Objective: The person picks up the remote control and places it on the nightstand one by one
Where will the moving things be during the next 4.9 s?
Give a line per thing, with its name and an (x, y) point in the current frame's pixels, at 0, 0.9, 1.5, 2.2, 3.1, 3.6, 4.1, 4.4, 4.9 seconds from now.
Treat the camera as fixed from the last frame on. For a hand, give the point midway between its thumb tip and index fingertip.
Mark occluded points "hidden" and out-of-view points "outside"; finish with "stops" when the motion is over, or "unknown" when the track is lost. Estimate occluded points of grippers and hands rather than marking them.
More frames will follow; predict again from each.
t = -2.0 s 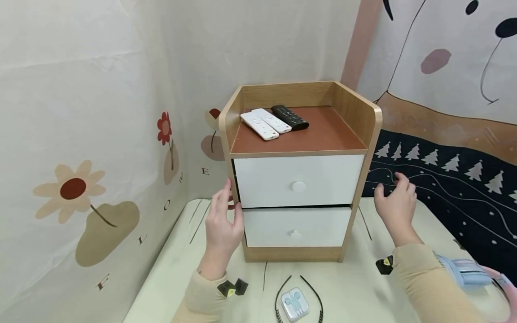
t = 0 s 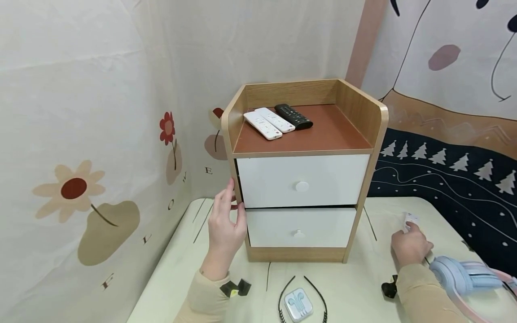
white remote control: (414, 230) (398, 206) (399, 161) (404, 103) (338, 111) (326, 125) (318, 122) (313, 118) (308, 115)
right hand: (400, 229) (395, 211) (398, 166) (405, 110) (338, 120) (320, 128) (316, 126) (310, 121) (303, 117)

